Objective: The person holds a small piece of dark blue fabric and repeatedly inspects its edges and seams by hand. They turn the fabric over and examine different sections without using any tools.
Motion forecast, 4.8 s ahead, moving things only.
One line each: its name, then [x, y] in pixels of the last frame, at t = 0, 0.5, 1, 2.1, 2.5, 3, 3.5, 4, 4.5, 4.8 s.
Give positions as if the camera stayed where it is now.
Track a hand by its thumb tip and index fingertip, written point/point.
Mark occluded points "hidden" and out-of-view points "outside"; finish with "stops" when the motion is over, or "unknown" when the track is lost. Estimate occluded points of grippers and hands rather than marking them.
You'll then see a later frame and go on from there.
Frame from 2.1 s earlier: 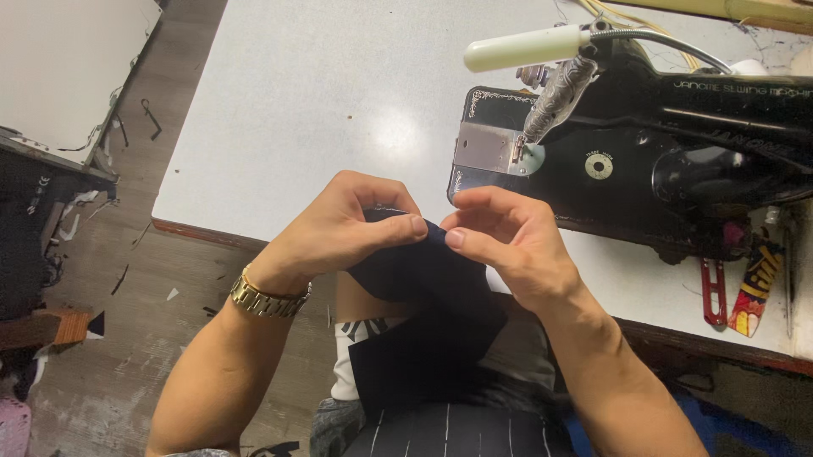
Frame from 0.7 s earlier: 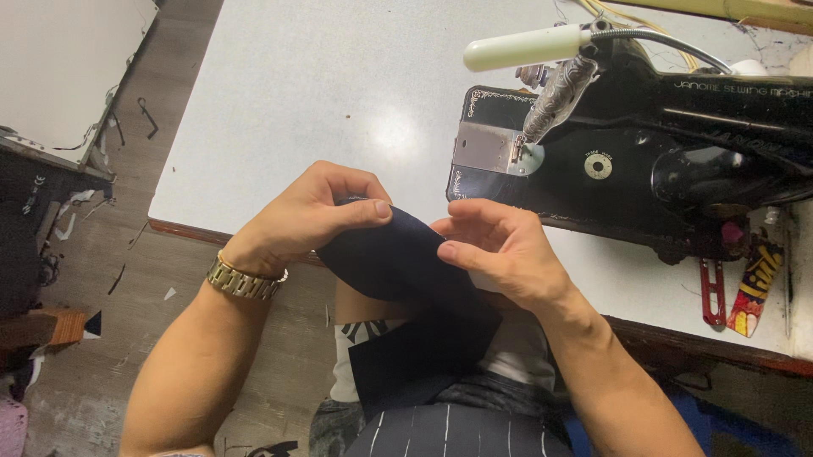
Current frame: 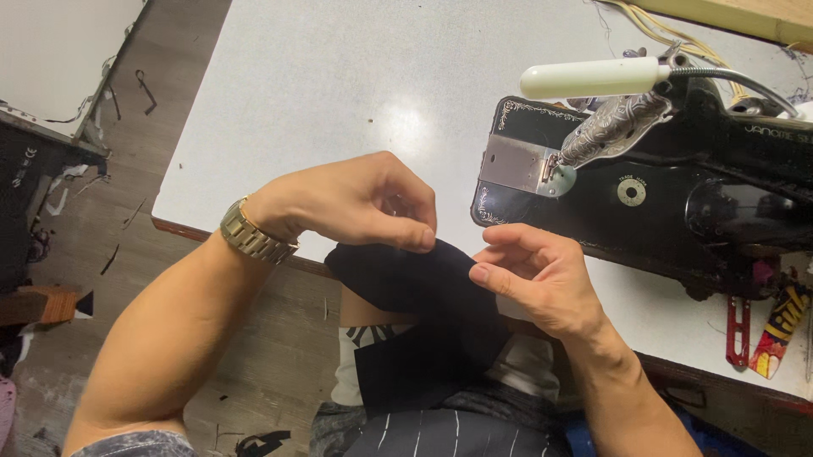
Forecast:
dark blue fabric piece: [417, 284] [423, 279] [443, 289] [456, 298] [478, 304] [479, 294] [476, 259] [465, 271] [454, 287] [451, 287]
left hand: [445, 246]/[435, 250] [432, 241]/[420, 247] [435, 254]/[433, 258] [430, 261]/[425, 266] [450, 273]/[446, 273] [418, 280]/[413, 285] [419, 239]/[430, 212] [417, 251]/[437, 224] [433, 263]/[439, 262] [433, 253]/[446, 252]
right hand: [476, 274]/[481, 236] [477, 278]/[483, 236] [500, 281]/[506, 238] [516, 263]/[523, 233] [523, 251]/[533, 218] [578, 279]/[590, 224] [548, 260]/[551, 226] [552, 261]/[558, 225] [518, 259]/[519, 218] [497, 265]/[501, 230]

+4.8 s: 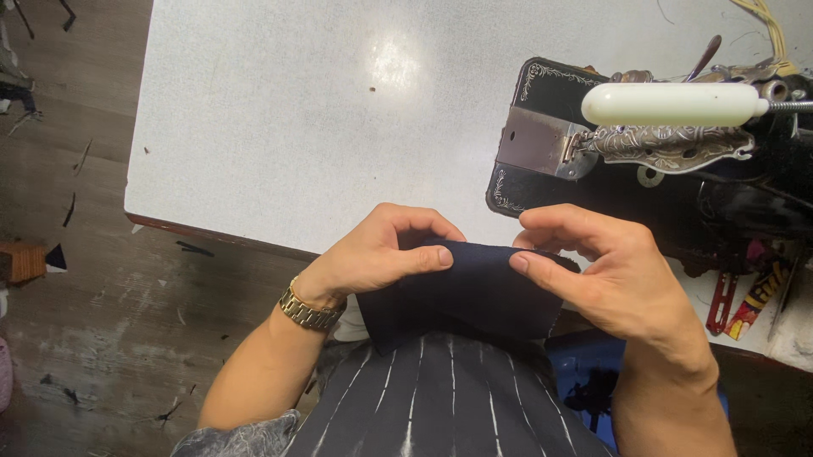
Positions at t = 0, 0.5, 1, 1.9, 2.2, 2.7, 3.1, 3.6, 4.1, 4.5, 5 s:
left hand: [453, 256]/[463, 250] [441, 241]/[444, 249] [480, 273]/[474, 273] [445, 253]/[445, 251] [463, 259]/[472, 247] [480, 261]/[465, 269] [467, 253]/[466, 257] [458, 255]/[457, 254] [481, 266]/[473, 268] [453, 243]/[462, 248] [459, 272]/[459, 271]
right hand: [516, 266]/[521, 226] [518, 268]/[521, 228] [510, 270]/[517, 233] [526, 270]/[536, 222] [505, 264]/[515, 226] [497, 272]/[510, 245] [500, 273]/[512, 243] [516, 277]/[525, 235] [496, 268]/[506, 230] [520, 263]/[529, 226] [516, 267]/[525, 233]

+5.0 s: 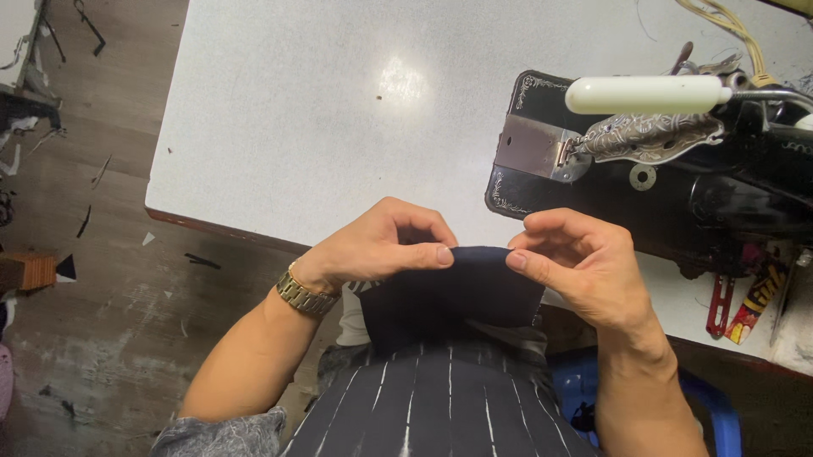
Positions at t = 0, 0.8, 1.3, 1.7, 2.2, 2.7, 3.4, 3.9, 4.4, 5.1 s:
dark blue fabric piece: [470, 289] [463, 300] [466, 293] [453, 292] [456, 281] [458, 286] [456, 290] [461, 281] [452, 283] [450, 305]
left hand: [458, 259]/[458, 261] [465, 276]/[460, 278] [424, 268]/[430, 270] [401, 303]/[410, 284] [398, 275]/[410, 267] [431, 251]/[436, 248] [434, 261]/[431, 260] [406, 260]/[420, 233] [402, 279]/[406, 269] [428, 272]/[432, 275]
right hand: [514, 263]/[522, 230] [498, 269]/[508, 234] [515, 265]/[521, 229] [512, 267]/[520, 234] [518, 240]/[520, 211] [484, 243]/[492, 210] [474, 243]/[484, 211] [507, 236]/[515, 205] [501, 248]/[505, 202] [477, 271]/[475, 233]

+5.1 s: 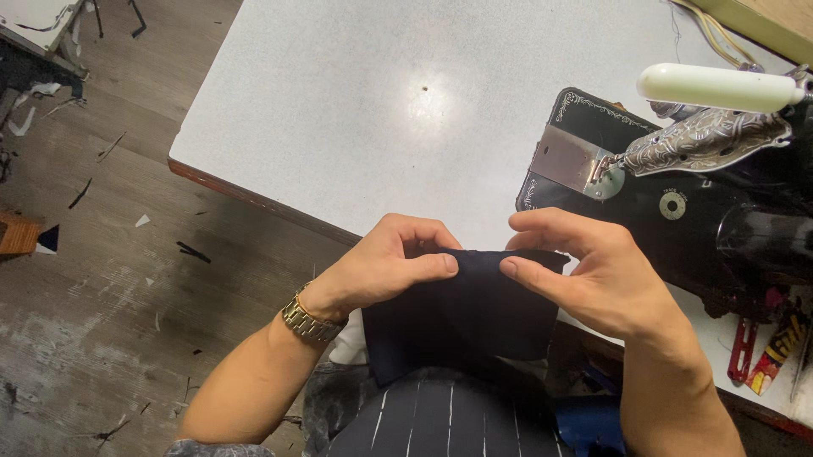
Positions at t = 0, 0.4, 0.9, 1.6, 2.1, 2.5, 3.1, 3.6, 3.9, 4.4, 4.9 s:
dark blue fabric piece: [475, 302] [472, 308] [467, 316] [465, 317] [471, 306] [474, 302] [479, 296] [528, 288] [513, 274] [508, 262] [503, 273]
left hand: [457, 263]/[461, 267] [462, 271]/[464, 275] [462, 266]/[463, 272] [458, 266]/[461, 270] [457, 264]/[469, 257] [456, 253]/[456, 261] [439, 266]/[446, 267] [442, 281]/[458, 258] [433, 209]/[464, 215] [438, 255]/[447, 241] [447, 252]/[455, 240]
right hand: [507, 270]/[508, 232] [497, 274]/[502, 235] [502, 276]/[491, 240] [493, 282]/[492, 228] [509, 268]/[509, 210] [492, 260]/[493, 206] [511, 257]/[516, 205] [654, 273]/[679, 212] [623, 242]/[640, 195] [586, 233]/[602, 192] [571, 235]/[584, 196]

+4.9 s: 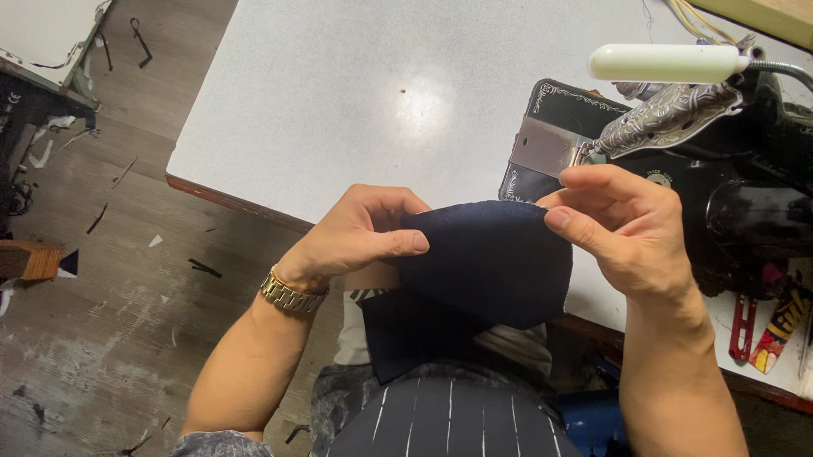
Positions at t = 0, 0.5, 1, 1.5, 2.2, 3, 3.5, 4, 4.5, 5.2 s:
dark blue fabric piece: [486, 260] [466, 262] [470, 296] [455, 263] [474, 227] [468, 220] [470, 219] [441, 228] [441, 239] [439, 235]
left hand: [428, 243]/[437, 231] [420, 232]/[419, 233] [421, 274]/[425, 273] [416, 227]/[419, 232] [456, 162]/[459, 164] [468, 133]/[469, 146] [467, 139]/[470, 147] [487, 176]/[511, 180] [500, 211]/[494, 218] [486, 201]/[475, 205]
right hand: [552, 219]/[561, 180] [524, 257]/[530, 204] [539, 288]/[536, 256] [519, 289]/[514, 244] [532, 228]/[534, 198] [539, 223]/[535, 201] [542, 214]/[538, 195] [502, 246]/[502, 213] [499, 239]/[510, 223] [516, 254]/[522, 247]

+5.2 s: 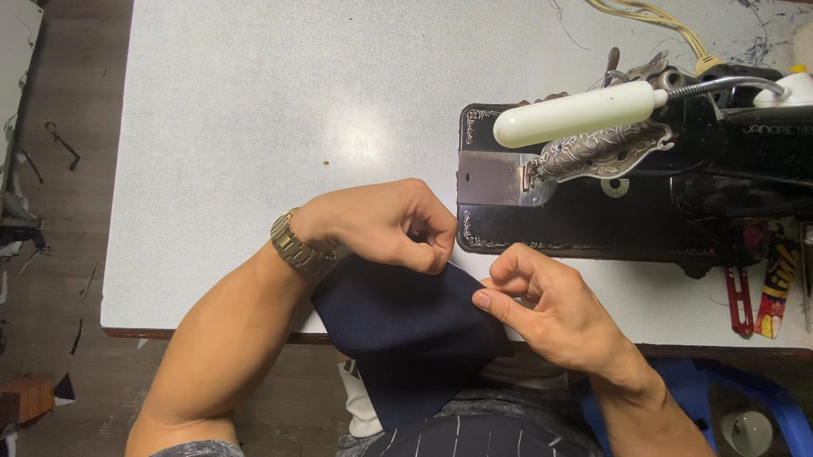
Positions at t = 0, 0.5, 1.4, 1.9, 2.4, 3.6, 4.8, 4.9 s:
dark blue fabric piece: [406, 310] [424, 294] [464, 425] [457, 422] [467, 423] [458, 411] [467, 408] [471, 409]
left hand: [441, 269]/[432, 277] [424, 257]/[418, 264] [438, 448]/[435, 451] [443, 430]/[459, 391] [451, 419]/[448, 423] [445, 390]/[435, 400] [464, 391]/[463, 386] [468, 389]/[467, 384]
right hand: [492, 297]/[497, 288] [501, 288]/[499, 269] [510, 392]/[505, 358] [500, 407]/[488, 376] [488, 390]/[484, 357] [491, 380]/[487, 340] [513, 362]/[516, 327] [507, 362]/[508, 328]

